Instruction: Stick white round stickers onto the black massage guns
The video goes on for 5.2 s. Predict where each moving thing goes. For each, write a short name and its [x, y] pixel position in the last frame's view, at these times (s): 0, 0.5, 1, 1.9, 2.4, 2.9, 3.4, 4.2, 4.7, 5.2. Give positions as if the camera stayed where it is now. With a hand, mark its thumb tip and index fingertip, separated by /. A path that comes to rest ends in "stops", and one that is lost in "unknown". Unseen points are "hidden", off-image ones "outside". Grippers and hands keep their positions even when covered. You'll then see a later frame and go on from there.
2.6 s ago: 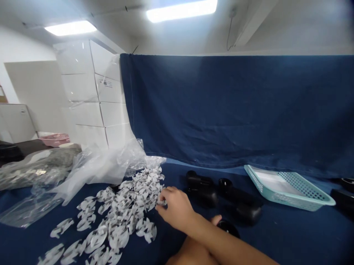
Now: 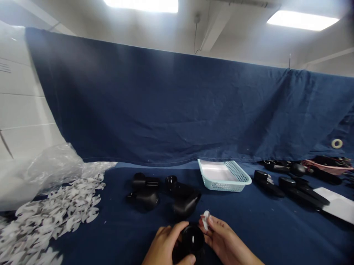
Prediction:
right hand: [208, 218]/[201, 220] [207, 221]/[202, 219] [209, 218]/[202, 219] [211, 218]/[206, 217] [212, 216]/[205, 218] [212, 216]/[206, 218] [212, 215]/[206, 217] [208, 218]/[202, 211] [207, 218]/[204, 214] [208, 220]/[206, 220]

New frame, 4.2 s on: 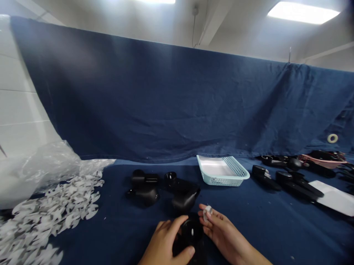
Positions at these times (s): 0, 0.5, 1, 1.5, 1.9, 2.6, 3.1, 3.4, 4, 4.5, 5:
right hand: [206, 212]/[201, 206] [206, 212]/[203, 208] [207, 214]/[205, 214] [209, 207]/[201, 208] [210, 208]/[202, 207] [208, 211]/[201, 207] [210, 207]/[200, 207] [208, 209]/[200, 207] [206, 212]/[200, 205] [206, 214]/[205, 212] [207, 215]/[206, 208]

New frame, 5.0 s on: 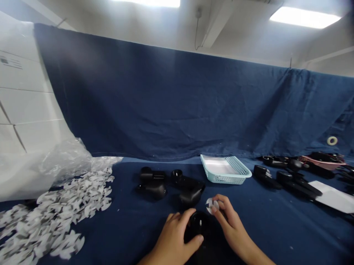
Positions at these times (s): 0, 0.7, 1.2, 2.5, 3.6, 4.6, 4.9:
white round sticker: [212, 205] [222, 199] [202, 216] [200, 219] stops
left hand: [197, 239]/[197, 211] [198, 239]/[197, 211] [199, 238]/[198, 210] [198, 236]/[201, 215] [198, 238]/[202, 216] [197, 240]/[197, 207] [199, 237]/[197, 207]
right hand: [213, 207]/[212, 201] [223, 195]/[217, 195] [204, 213]/[201, 210] [203, 214]/[199, 206] [210, 218]/[205, 221] [213, 223]/[206, 221] [209, 232]/[201, 224]

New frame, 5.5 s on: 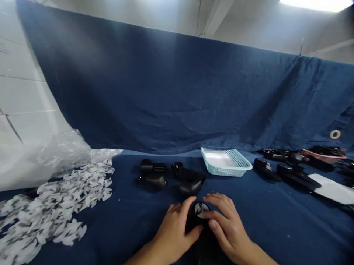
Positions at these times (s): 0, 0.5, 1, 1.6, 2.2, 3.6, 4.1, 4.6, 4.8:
right hand: [210, 222]/[202, 216] [212, 208]/[204, 211] [205, 216]/[198, 208] [205, 218]/[197, 210] [208, 221]/[199, 215] [209, 214]/[201, 208] [214, 214]/[202, 217] [210, 210]/[203, 211] [210, 216]/[202, 216]

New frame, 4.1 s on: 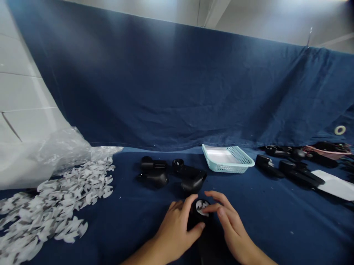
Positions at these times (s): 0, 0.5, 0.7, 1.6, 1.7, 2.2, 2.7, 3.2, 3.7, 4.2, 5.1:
right hand: [216, 211]/[203, 214] [212, 207]/[205, 208] [212, 213]/[204, 213] [213, 217]/[203, 214] [210, 219]/[201, 211] [210, 214]/[201, 205] [213, 211]/[206, 207] [208, 218]/[200, 209] [215, 212]/[207, 211] [208, 211]/[202, 207] [207, 216]/[199, 208]

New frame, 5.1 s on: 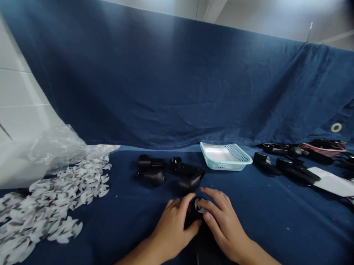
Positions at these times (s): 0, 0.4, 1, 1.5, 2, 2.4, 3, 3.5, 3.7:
right hand: [204, 215]/[197, 207] [211, 210]/[204, 210] [213, 209]/[206, 210] [208, 209]/[202, 204] [204, 213]/[197, 204] [209, 214]/[203, 212] [205, 206]/[200, 203] [200, 210]/[194, 204] [202, 207]/[196, 201]

